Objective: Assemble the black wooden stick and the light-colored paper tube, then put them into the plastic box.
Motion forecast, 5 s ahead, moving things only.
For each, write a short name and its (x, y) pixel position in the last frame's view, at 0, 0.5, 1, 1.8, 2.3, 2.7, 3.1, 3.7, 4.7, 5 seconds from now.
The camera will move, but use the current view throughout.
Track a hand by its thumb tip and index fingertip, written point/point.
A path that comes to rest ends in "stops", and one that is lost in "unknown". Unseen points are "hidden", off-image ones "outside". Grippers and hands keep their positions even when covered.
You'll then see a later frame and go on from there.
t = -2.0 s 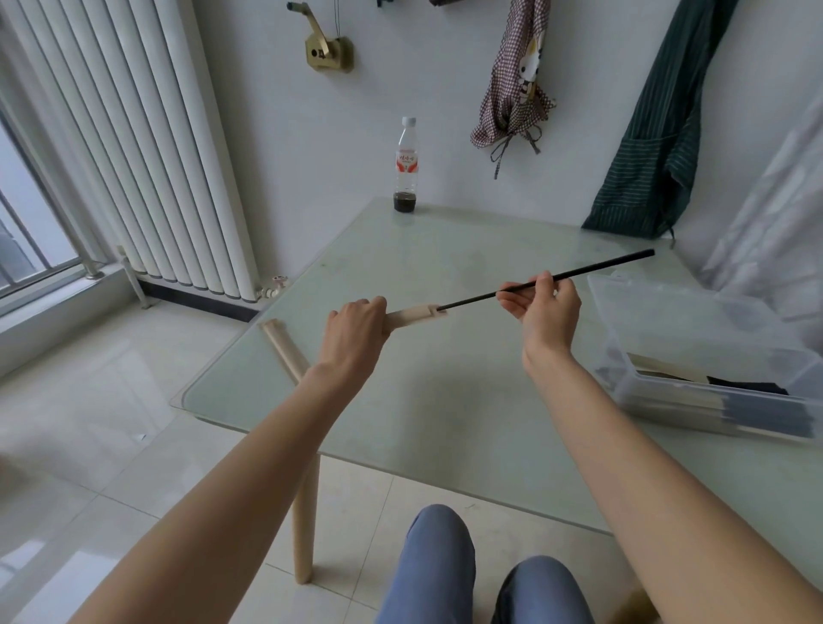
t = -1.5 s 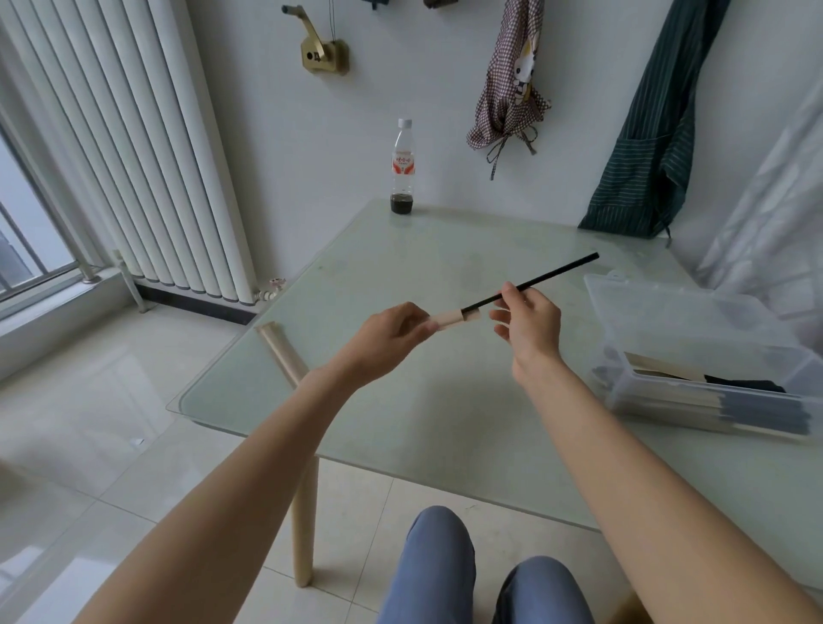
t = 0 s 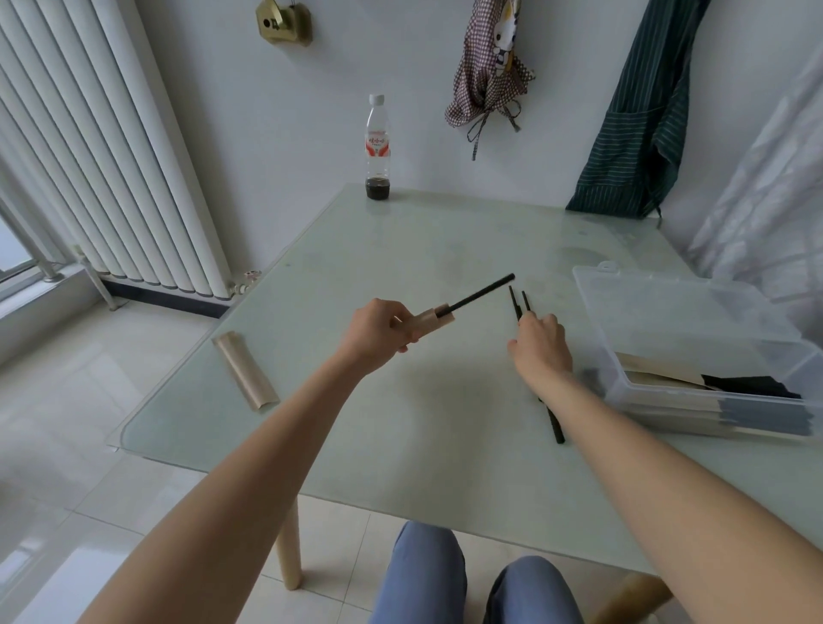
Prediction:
black wooden stick: (432, 316) (410, 315) (349, 310) (404, 325) (434, 316) (510, 305) (663, 323) (716, 379) hidden hidden
black wooden stick: (529, 342) (506, 321) (459, 323) (477, 322) (470, 322) (520, 312) (670, 331) (725, 384) hidden hidden
black wooden stick: (550, 412) (550, 412) (550, 412) (550, 412) (550, 412) (550, 412) (550, 412) (550, 412) (489, 371) (409, 349)
light brown paper tube: (401, 333) (370, 332) (302, 332) (334, 337) (377, 319) (454, 304) (607, 315) (665, 369) stops
left hand: (408, 331)/(415, 333) (393, 312)/(395, 316) (309, 322)/(325, 313) (361, 316)/(371, 321) (405, 306)/(418, 308) (480, 293)/(494, 295) (650, 301)/(648, 292) (699, 366)/(705, 361) (460, 379)/(448, 384) (397, 324)/(396, 351)
right hand: (527, 339)/(526, 331) (528, 329)/(518, 322) (461, 320)/(452, 326) (480, 314)/(465, 306) (468, 306)/(460, 307) (539, 302)/(533, 302) (692, 324)/(679, 325) (747, 374)/(724, 376) (506, 381)/(476, 363) (423, 337)/(424, 332)

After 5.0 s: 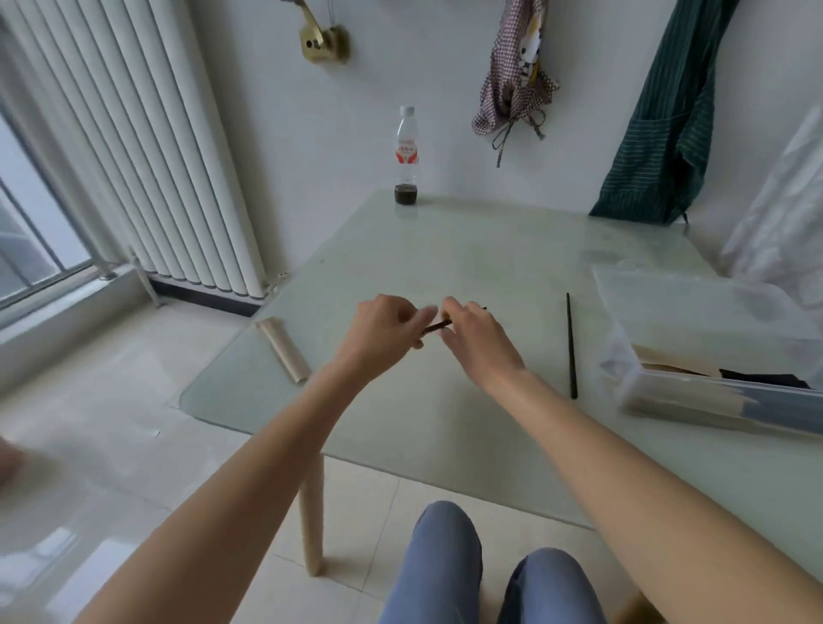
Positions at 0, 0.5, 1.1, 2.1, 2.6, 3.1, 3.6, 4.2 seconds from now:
black wooden stick: (435, 327) (405, 305) (471, 292) (527, 279) (543, 276) (509, 283) (476, 300) (454, 291)
light brown paper tube: (283, 350) (274, 336) (320, 307) (376, 308) (390, 302) (416, 314) (423, 318) (418, 309)
left hand: (424, 307)/(423, 333) (298, 356)/(272, 333) (337, 313)/(343, 317) (391, 302)/(377, 317) (404, 302)/(391, 308) (424, 302)/(418, 321) (437, 309)/(434, 327) (429, 300)/(440, 305)
right hand: (447, 323)/(448, 319) (387, 308)/(379, 313) (447, 293)/(433, 300) (507, 275)/(493, 281) (521, 274)/(507, 278) (487, 274)/(492, 283) (532, 271)/(520, 283) (521, 337)/(531, 333)

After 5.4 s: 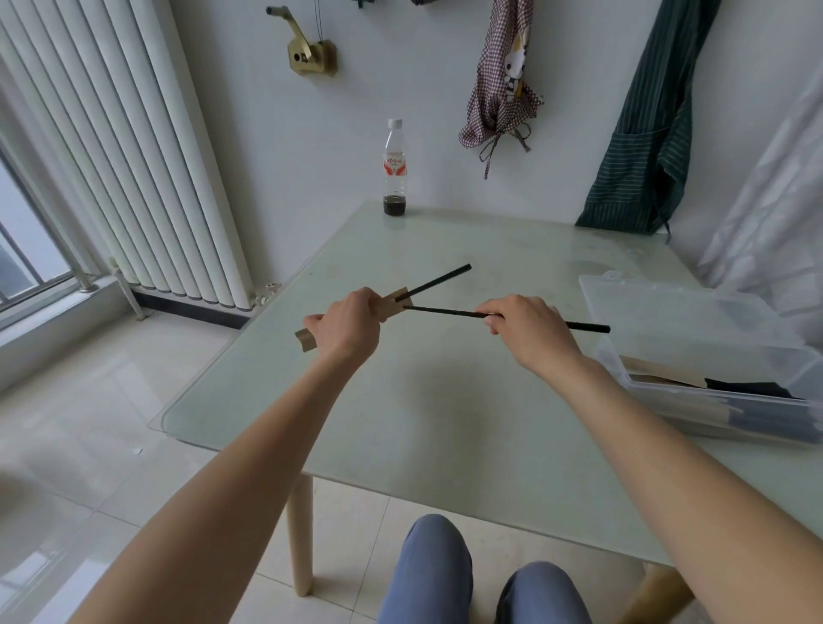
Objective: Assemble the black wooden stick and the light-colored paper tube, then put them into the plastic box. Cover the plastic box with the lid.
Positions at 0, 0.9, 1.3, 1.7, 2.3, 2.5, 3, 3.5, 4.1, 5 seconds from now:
black wooden stick: (395, 299) (426, 298) (435, 295) (458, 298) (506, 302) (581, 310) (740, 364) (723, 380) (723, 380) hidden
black wooden stick: (507, 316) (516, 291) (478, 295) (479, 300) (511, 308) (587, 315) (744, 369) (725, 385) (725, 385) hidden
light brown paper tube: (354, 320) (378, 310) (385, 309) (408, 314) (444, 313) (509, 314) (655, 354) (647, 371) stops
clear plastic box lid: (682, 313) (682, 313) (682, 313) (682, 313) (682, 313) (682, 313) (682, 313) (682, 313) (697, 293) (719, 357)
left hand: (354, 308)/(376, 302) (402, 304)/(409, 316) (405, 306)/(417, 316) (427, 313)/(437, 320) (473, 310)/(478, 321) (539, 311)/(553, 324) (732, 361)/(711, 366) (654, 304)/(657, 293) (595, 308)/(603, 290) (714, 375)/(712, 349)
right hand: (493, 310)/(474, 309) (493, 303)/(492, 296) (493, 286)/(504, 299) (478, 296)/(481, 296) (532, 294)/(530, 306) (611, 304)/(628, 311) (788, 376)/(750, 373) (751, 341)/(732, 341) (745, 311)/(738, 281) (790, 411)/(759, 364)

